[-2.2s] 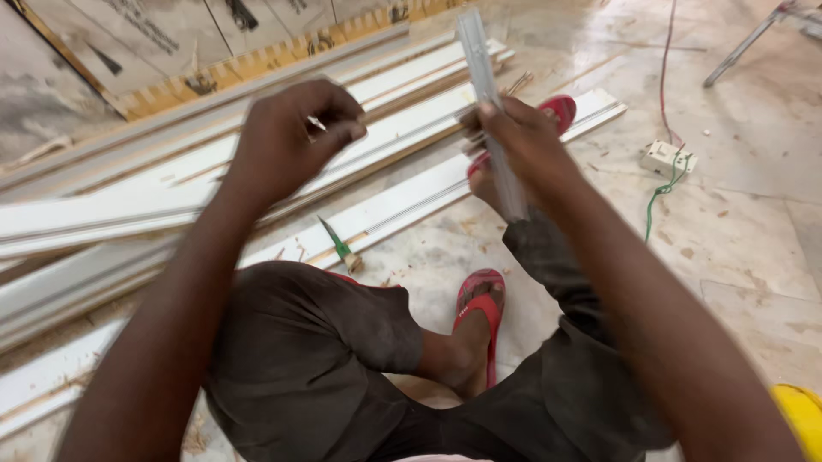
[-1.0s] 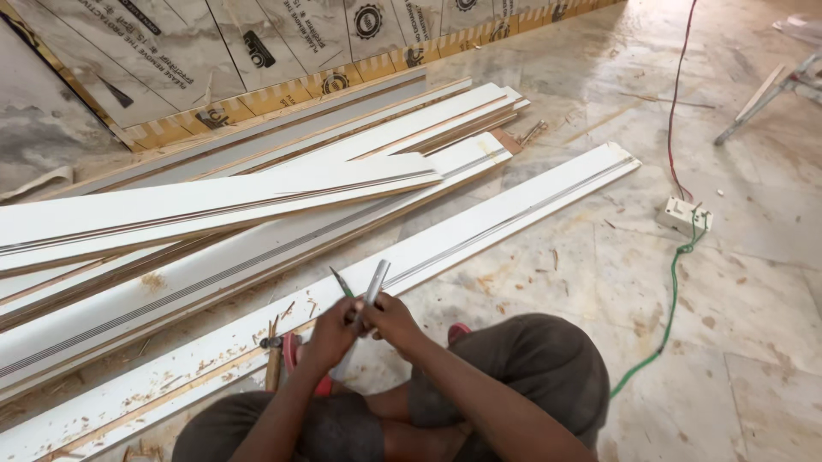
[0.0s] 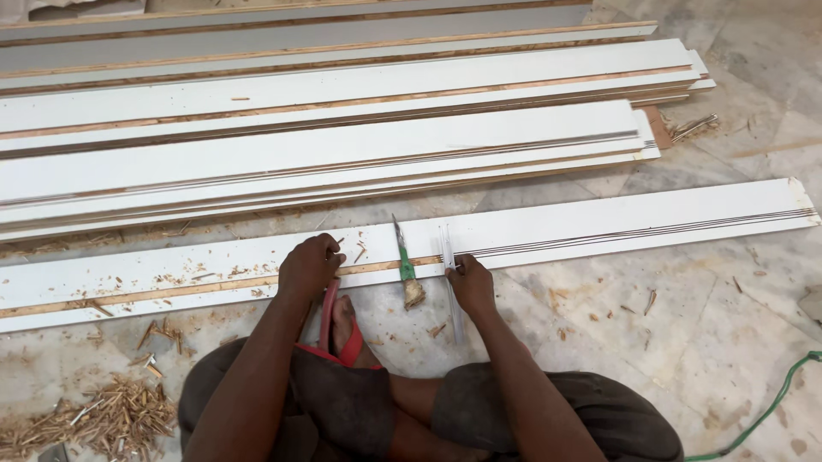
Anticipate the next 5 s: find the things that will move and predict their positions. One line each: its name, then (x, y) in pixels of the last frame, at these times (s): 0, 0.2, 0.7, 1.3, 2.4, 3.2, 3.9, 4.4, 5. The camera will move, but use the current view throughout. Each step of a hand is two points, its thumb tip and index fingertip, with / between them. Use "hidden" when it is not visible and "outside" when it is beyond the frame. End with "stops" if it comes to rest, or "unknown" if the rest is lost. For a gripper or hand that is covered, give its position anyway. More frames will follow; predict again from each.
short white metal strip with holes: (451, 282) (428, 278) (387, 266) (360, 230) (329, 170) (378, 234) (373, 253) stops
green-handled chisel: (406, 266) (406, 266) (395, 266) (443, 270) (448, 258) stops
wooden-handled ball-peen hammer: (298, 302) (298, 302) (298, 302) (298, 302) (340, 269) (477, 283) (439, 266) stops
left hand: (342, 258)/(332, 251) (383, 282)/(373, 258) (395, 269)/(395, 269) (362, 244)/(354, 237) (365, 199)/(346, 194) (387, 235)/(380, 231) (381, 258)/(373, 242) (382, 257)/(376, 249) (383, 258)/(378, 249)
right hand: (447, 271)/(457, 264) (426, 267)/(434, 260) (405, 297)/(420, 271) (454, 285)/(463, 275) (349, 306)/(365, 264) (457, 269)/(460, 269) (429, 268)/(438, 251) (427, 273)/(431, 240) (428, 271)/(430, 239)

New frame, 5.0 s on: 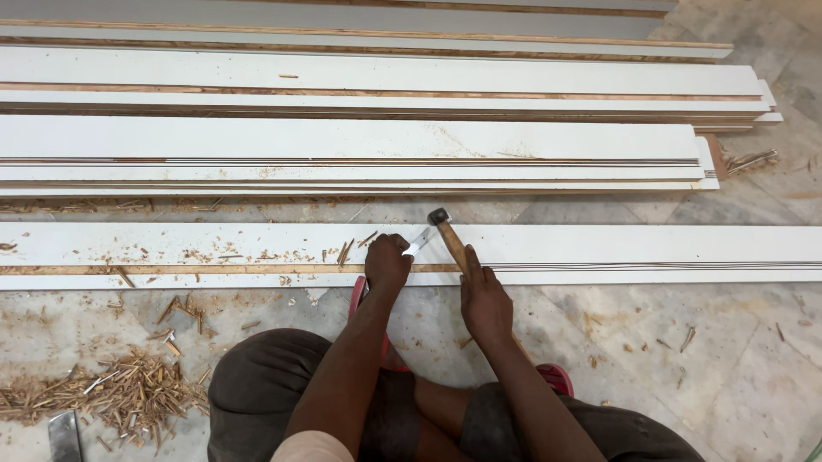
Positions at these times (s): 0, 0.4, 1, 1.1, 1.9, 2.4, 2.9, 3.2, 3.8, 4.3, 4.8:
wooden-handled ball-peen hammer: (473, 277) (477, 290) (480, 292) (481, 293) (486, 274) (490, 291) (489, 291) (491, 290) (493, 301) stops
right hand: (463, 282)/(469, 250) (461, 282)/(464, 249) (462, 286)/(466, 252) (465, 288)/(470, 253) (474, 274)/(481, 238) (475, 284)/(480, 248) (479, 293)/(478, 256) (481, 293)/(482, 257) (473, 295)/(474, 258) (468, 291)/(466, 254) (467, 293)/(464, 258)

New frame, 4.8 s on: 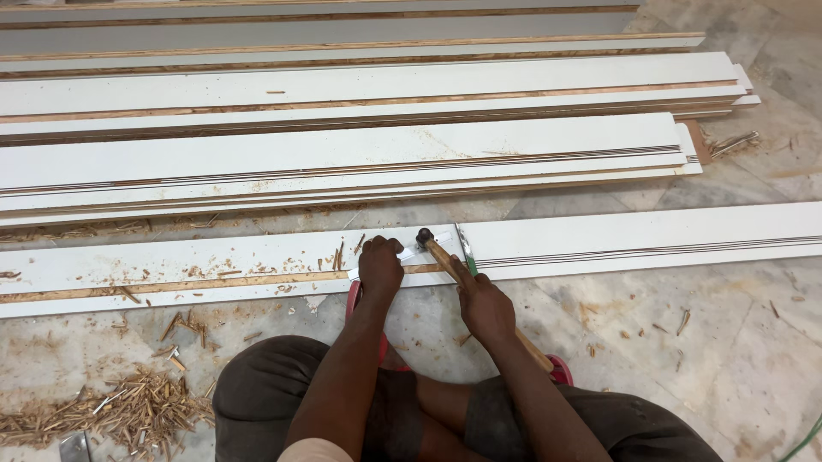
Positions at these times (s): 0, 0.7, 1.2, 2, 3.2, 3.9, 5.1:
wooden-handled ball-peen hammer: (482, 296) (490, 276) (476, 288) (465, 282) (469, 283) (529, 292) (529, 285)
left hand: (392, 258)/(399, 251) (402, 263)/(398, 252) (398, 264)/(395, 246) (397, 260)/(398, 247) (392, 258)/(399, 246) (283, 278)/(271, 269) (385, 268)/(391, 243)
right hand: (460, 293)/(455, 258) (481, 274)/(492, 248) (475, 260)/(458, 265) (452, 276)/(457, 289) (461, 287)/(474, 284) (513, 275)/(531, 278) (470, 291)/(486, 274)

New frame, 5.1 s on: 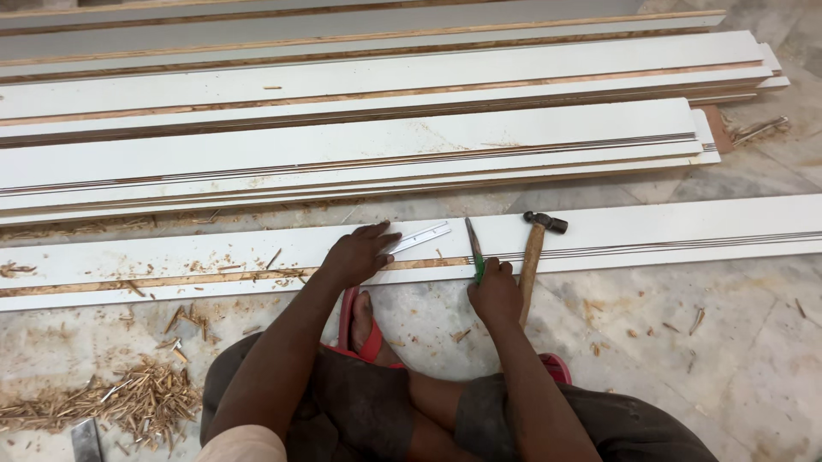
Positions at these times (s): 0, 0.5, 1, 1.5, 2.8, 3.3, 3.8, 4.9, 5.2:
short white metal strip with holes: (401, 244) (402, 247) (365, 257) (317, 272) (288, 268) stops
green-handled chisel: (479, 263) (469, 288) (446, 308) (453, 300) (457, 300) (422, 249) (432, 250) (418, 207) (452, 220)
wooden-handled ball-peen hammer: (528, 278) (528, 278) (528, 278) (528, 278) (544, 302) (521, 315) (510, 325) (490, 333) (501, 319)
left hand: (388, 260)/(395, 236) (378, 268)/(373, 242) (332, 253)/(337, 247) (289, 270)/(287, 262) (462, 306)/(466, 300) (434, 256)/(437, 236) (443, 281)/(451, 219) (433, 220)/(423, 201) (462, 233)/(454, 222)
right hand: (473, 287)/(491, 270) (461, 309)/(478, 290) (461, 314)/(456, 305) (470, 307)/(463, 300) (534, 290)/(533, 296) (511, 326)/(505, 324) (490, 327)/(494, 320) (470, 332)/(474, 331) (489, 324)/(480, 315)

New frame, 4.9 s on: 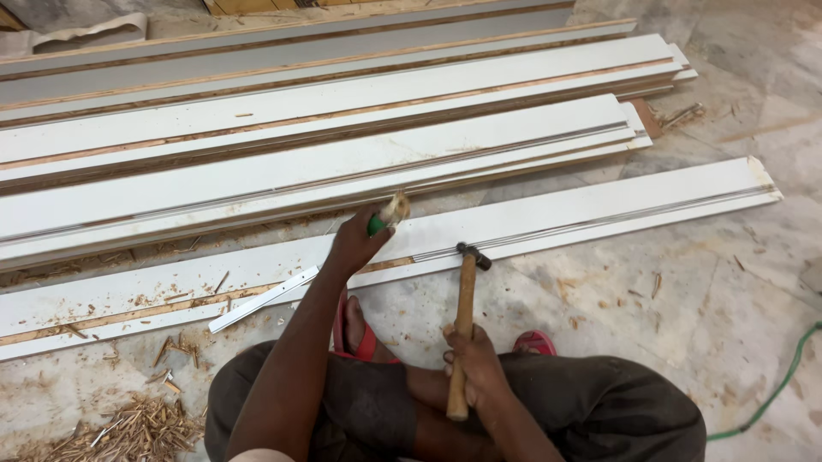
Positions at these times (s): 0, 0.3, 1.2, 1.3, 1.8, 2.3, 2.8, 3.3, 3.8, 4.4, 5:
green-handled chisel: (378, 225) (410, 232) (423, 241) (424, 243) (427, 231) (432, 229) (431, 229) (435, 245) (408, 277) (398, 317) (390, 296)
wooden-handled ball-peen hammer: (464, 327) (470, 312) (466, 324) (466, 325) (465, 322) (462, 320) (462, 321) (462, 323) (439, 339) (410, 378) (410, 378)
left hand: (393, 232)/(381, 218) (422, 239)/(413, 232) (437, 251)/(426, 231) (441, 251)/(429, 231) (442, 237)/(426, 223) (443, 236)/(432, 214) (441, 235)/(430, 214) (442, 251)/(438, 239) (409, 289)/(422, 268) (418, 337)/(425, 329) (410, 309)/(408, 310)
right hand: (445, 330)/(449, 329) (460, 318)/(451, 312) (461, 320)/(454, 325) (460, 321)/(453, 325) (459, 321)/(454, 327) (455, 322)/(452, 327) (455, 321)/(453, 328) (451, 326)/(451, 328) (430, 345)/(430, 337) (453, 382)/(452, 392) (494, 306)/(487, 264)

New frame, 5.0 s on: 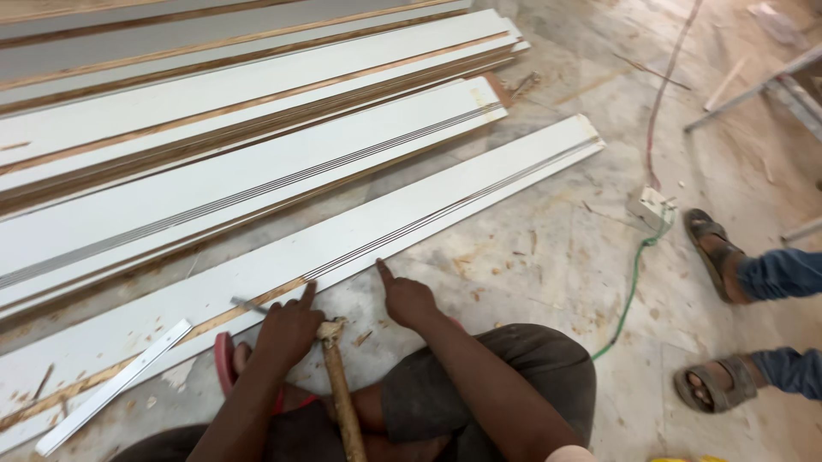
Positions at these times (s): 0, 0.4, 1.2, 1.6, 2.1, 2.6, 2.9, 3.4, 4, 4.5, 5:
left hand: (311, 325)/(309, 326) (302, 328)/(310, 325) (296, 324)/(295, 322) (303, 322)/(302, 318) (301, 325)/(301, 324) (307, 323)/(307, 323) (305, 329)/(304, 329) (302, 332)/(306, 329) (300, 318)/(305, 300) (291, 328)/(289, 321) (304, 317)/(308, 308)
right hand: (397, 300)/(383, 260) (394, 299)/(387, 256) (384, 299)/(362, 261) (368, 303)/(347, 266) (368, 302)/(349, 264) (359, 305)/(349, 266) (343, 315)/(334, 272) (342, 317)/(338, 274) (335, 308)/(327, 265) (340, 290)/(329, 266) (252, 261)/(225, 225)

